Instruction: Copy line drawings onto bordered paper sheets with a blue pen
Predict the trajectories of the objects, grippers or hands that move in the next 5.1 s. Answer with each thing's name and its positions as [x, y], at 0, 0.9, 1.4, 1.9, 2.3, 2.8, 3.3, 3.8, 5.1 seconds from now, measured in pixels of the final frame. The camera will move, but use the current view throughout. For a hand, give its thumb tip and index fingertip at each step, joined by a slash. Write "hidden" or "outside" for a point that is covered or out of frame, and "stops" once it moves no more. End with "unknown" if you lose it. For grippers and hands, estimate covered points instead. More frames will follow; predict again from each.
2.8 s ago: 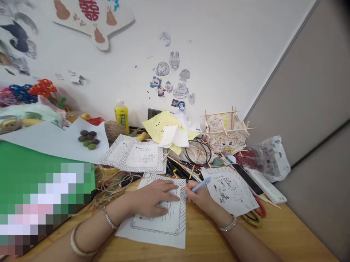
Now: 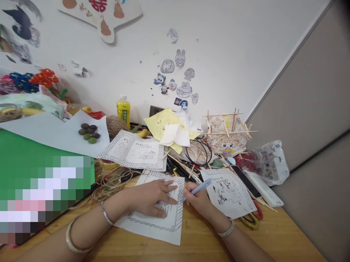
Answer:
bordered sheet with sailboat drawing: [154, 210] [154, 209] [154, 207] [154, 207] [154, 207] [154, 207] [154, 207] [154, 207] [163, 201]
left hand: [163, 220]/[179, 204] [161, 221]/[178, 205] [161, 218]/[178, 202] [161, 218]/[178, 205] [161, 218]/[177, 205] [161, 217]/[176, 210] [160, 217]/[175, 210] [160, 218]/[175, 209] [148, 185]/[157, 178]
right hand: [183, 190]/[189, 198] [183, 193]/[191, 198] [182, 192]/[188, 201] [181, 193]/[188, 201] [182, 192]/[189, 199] [182, 193]/[188, 201] [181, 196]/[188, 203] [182, 192]/[189, 200] [190, 178]/[185, 181]

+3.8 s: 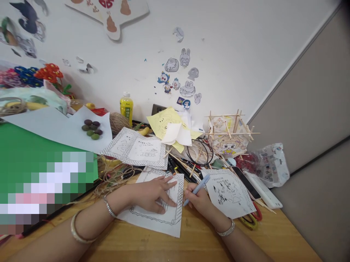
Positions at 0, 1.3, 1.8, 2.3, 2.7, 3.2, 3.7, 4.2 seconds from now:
light blue pen: [198, 188] [202, 192] [208, 185] [201, 187] stops
bordered sheet with sailboat drawing: [155, 204] [164, 198] [177, 184] [178, 181] [180, 182] stops
stack of bordered sheets with drawings: [138, 148] [138, 148] [138, 148] [138, 148] [135, 149] [131, 142] [131, 149] [133, 153]
left hand: [161, 215]/[176, 207] [149, 182]/[159, 176] [159, 169]/[158, 163] [150, 167]/[157, 159] [140, 170]/[146, 154] [127, 140]/[127, 149] [131, 138]/[129, 147] [142, 162]/[151, 152]
right hand: [183, 191]/[190, 199] [192, 177]/[186, 179] [197, 172]/[194, 172] [194, 173]/[193, 176] stops

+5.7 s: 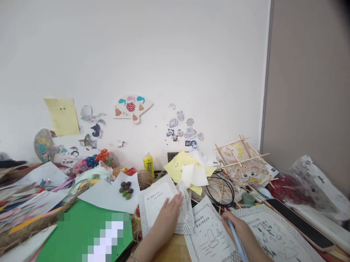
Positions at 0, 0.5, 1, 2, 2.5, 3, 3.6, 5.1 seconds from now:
light blue pen: [236, 239] [239, 239] [243, 240] [255, 227] [240, 235] [241, 237] [237, 238] [239, 242]
bordered sheet with sailboat drawing: [211, 237] [210, 236] [213, 237] [222, 239] [199, 242] [199, 244] [199, 258] [199, 258]
left hand: [173, 213]/[180, 195] [187, 235]/[189, 211] [188, 233]/[191, 214] [195, 217]/[195, 203] [183, 219]/[187, 208] [195, 237]/[201, 225] outside/[216, 244] outside/[223, 249]
right hand: [221, 221]/[225, 227] [222, 219]/[224, 224] [226, 215]/[225, 217] [229, 210]/[224, 210] [223, 213]/[222, 211] [217, 223]/[215, 226] [219, 235]/[224, 244] [223, 243]/[235, 259]

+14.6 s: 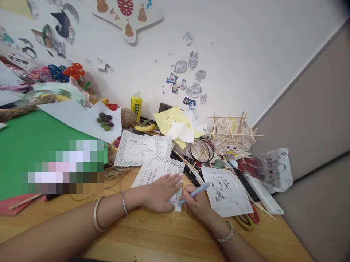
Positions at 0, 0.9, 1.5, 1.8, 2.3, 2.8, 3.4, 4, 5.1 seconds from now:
light blue pen: [195, 192] [199, 193] [199, 192] [201, 191] [199, 192] [200, 191] [207, 183] [195, 194] hidden
bordered sheet with sailboat drawing: [160, 183] [156, 184] [156, 184] [156, 184] [156, 184] [156, 184] [156, 184] [162, 191] [169, 194]
left hand: [174, 209]/[184, 185] [175, 206]/[184, 186] [175, 206]/[184, 186] [175, 206]/[184, 186] [176, 207]/[185, 186] [176, 207]/[186, 187] [173, 209]/[186, 190] [166, 182]/[170, 165] [168, 162]/[171, 155]
right hand: [182, 192]/[183, 202] [185, 190]/[187, 201] [186, 188]/[189, 198] [189, 187]/[190, 198] [186, 190]/[188, 201] [187, 188]/[190, 199] [196, 178]/[197, 189] [189, 180]/[183, 180] unknown

